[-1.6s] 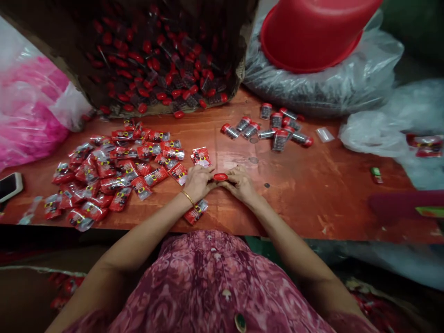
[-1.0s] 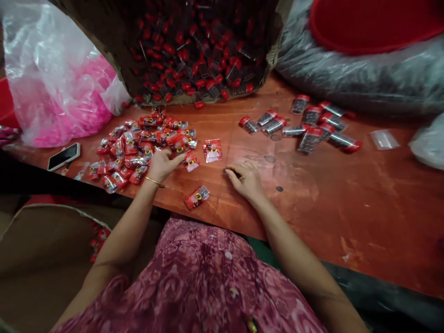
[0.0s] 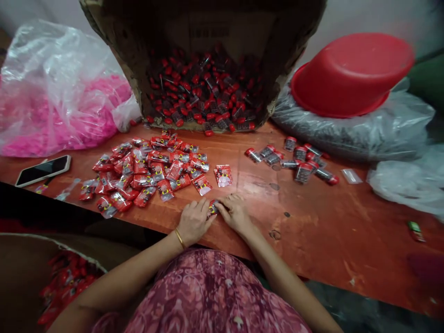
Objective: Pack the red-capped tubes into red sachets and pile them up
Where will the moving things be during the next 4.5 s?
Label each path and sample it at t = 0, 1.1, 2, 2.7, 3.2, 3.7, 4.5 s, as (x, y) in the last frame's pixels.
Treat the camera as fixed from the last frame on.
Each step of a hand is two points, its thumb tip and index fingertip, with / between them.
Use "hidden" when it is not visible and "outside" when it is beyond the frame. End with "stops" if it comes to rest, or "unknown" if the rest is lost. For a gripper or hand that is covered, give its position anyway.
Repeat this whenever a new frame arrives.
filled red sachet: (212, 210) (181, 169) (177, 172) stops
red sachet: (223, 175) (223, 175) (229, 169) (226, 168) (221, 163) (237, 176) (238, 177)
red-capped tube: (253, 155) (253, 155) (253, 155) (253, 155) (252, 165) (254, 192) (245, 199)
left hand: (214, 215)/(210, 202) (194, 181)/(192, 169) (230, 172)/(231, 167) (232, 167)/(228, 172) (222, 157)/(220, 162) (237, 169)/(236, 173) (240, 172)/(240, 176)
right hand: (215, 204)/(213, 203) (224, 191)/(217, 190) (236, 170)/(232, 170) (234, 170)/(230, 180) (253, 165)/(251, 165) (258, 186)/(251, 188) (250, 193)/(244, 199)

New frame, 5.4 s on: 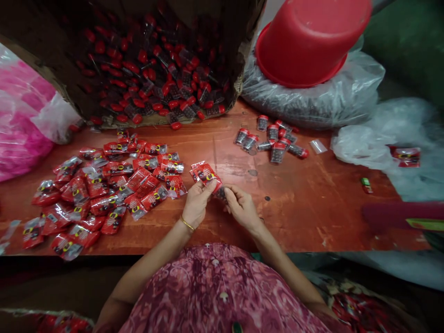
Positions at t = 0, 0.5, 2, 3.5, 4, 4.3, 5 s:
red sachet: (209, 177) (207, 174) (183, 172) hidden hidden hidden hidden
red-capped tube: (219, 190) (215, 185) (188, 176) hidden hidden hidden hidden
red sachet: hidden hidden (199, 169) (205, 169) (207, 174) (206, 174) (209, 177)
red-capped tube: (250, 142) (250, 142) (250, 142) (250, 142) (250, 142) (238, 169) (233, 195)
left hand: (220, 181)/(217, 183) (220, 180)/(224, 181) (194, 174)/(193, 184) (206, 174)/(208, 170) (211, 178)/(209, 185) (209, 169)/(205, 177) (210, 173)/(210, 181)
right hand: (225, 189)/(217, 192) (221, 184)/(216, 187) (196, 184)/(202, 187) (215, 176)/(210, 176) (216, 178)/(217, 190) (232, 171)/(231, 177) (234, 197)/(234, 191)

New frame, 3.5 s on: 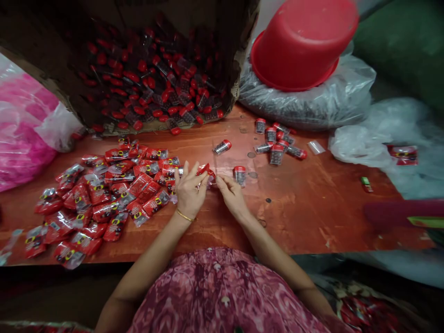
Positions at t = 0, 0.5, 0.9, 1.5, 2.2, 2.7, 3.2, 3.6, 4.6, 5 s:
red sachet: (205, 173) (208, 178) (207, 178) (209, 181) (211, 178) (200, 175) (194, 173) (203, 172) stops
red-capped tube: (239, 175) (239, 175) (239, 171) (235, 198) (223, 191) (210, 180) (205, 180) (207, 179) stops
left hand: (207, 177)/(209, 174) (211, 182)/(210, 189) (209, 173)/(206, 181) (211, 177)/(211, 185) (224, 186)/(220, 184) (210, 175)/(212, 180) (204, 174)/(210, 180) (219, 175)/(220, 187) (204, 179)/(215, 183) (198, 176)/(209, 182)
right hand: (216, 179)/(210, 180) (217, 181)/(218, 194) (232, 174)/(232, 180) (235, 200)/(235, 194) (226, 189)/(229, 186) (218, 184)/(221, 185) (214, 185)/(216, 185) (217, 182)/(217, 185) (213, 182)/(216, 184) (215, 180)/(217, 181)

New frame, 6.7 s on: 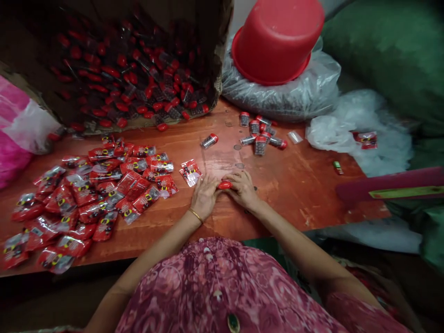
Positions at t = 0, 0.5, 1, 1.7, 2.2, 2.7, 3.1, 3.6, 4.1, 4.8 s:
red sachet: (224, 185) (182, 176) hidden hidden hidden hidden hidden hidden hidden hidden
red sachet: (190, 172) (190, 172) (190, 172) (194, 164) (200, 176) (205, 173) (201, 173) (200, 177) (205, 183) (202, 172)
red-capped tube: (209, 141) (209, 141) (218, 162) (231, 166) (231, 166) (231, 166) (230, 168) (228, 197) (222, 199) (215, 185)
left hand: (221, 190)/(221, 182) (188, 186)/(185, 189) (159, 169)/(155, 157) (196, 169)/(197, 163) (203, 177)/(204, 178) (202, 169)/(202, 171) (198, 169)/(199, 175) (198, 169)/(201, 177) (201, 170)/(203, 184) (215, 178)/(210, 179)
right hand: (222, 187)/(219, 186) (226, 175)/(220, 167) (221, 168)/(213, 161) (209, 168)/(202, 170) (209, 174)/(208, 187) (220, 169)/(214, 177) (230, 175)/(232, 168) (231, 198)/(228, 200) (224, 195)/(222, 201) (216, 186)/(213, 189)

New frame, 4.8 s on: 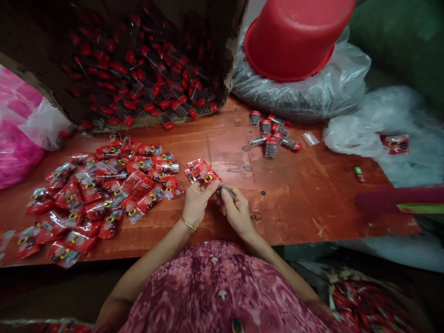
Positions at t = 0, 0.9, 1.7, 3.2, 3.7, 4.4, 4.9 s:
red sachet: (207, 175) (205, 176) (188, 176) (60, 155) stops
red-capped tube: (221, 190) (212, 185) (192, 181) hidden hidden hidden hidden
red sachet: hidden (191, 170) (191, 170) (191, 170) (198, 171) (210, 163) (215, 164)
red-capped tube: (271, 147) (271, 147) (271, 147) (234, 160) stops
left hand: (221, 182)/(216, 183) (208, 181)/(214, 191) (194, 179)/(196, 192) (139, 159)/(140, 157) (198, 172)/(201, 170) (205, 167)/(207, 170) (203, 166)/(203, 157)

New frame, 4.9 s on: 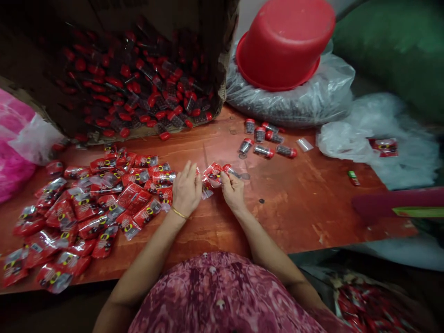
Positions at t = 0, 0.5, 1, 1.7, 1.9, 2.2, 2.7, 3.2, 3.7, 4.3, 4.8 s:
red sachet: (212, 176) (202, 183) (198, 184) (197, 193) (200, 195) (196, 193) (201, 199) (198, 186) stops
red-capped tube: (232, 172) (232, 172) (235, 178) (220, 209) (220, 210) (217, 213) (220, 205) (211, 198) (209, 197) stops
left hand: (200, 177)/(201, 168) (207, 181)/(204, 187) (198, 179)/(199, 187) (197, 184)/(199, 194) (199, 185)/(200, 196) (197, 184)/(195, 198) (201, 187)/(201, 196) (207, 188)/(208, 195) (210, 189)/(211, 192) (207, 191)/(214, 200) (209, 186)/(212, 191)
right hand: (221, 172)/(224, 187) (217, 180)/(214, 193) (234, 182)/(236, 180) (221, 211)/(221, 207) (221, 209)/(221, 207) (218, 213)/(218, 209) (219, 206)/(220, 202) (212, 200)/(214, 200) (211, 199)/(210, 197) (210, 193)/(212, 194) (212, 199)/(209, 200)

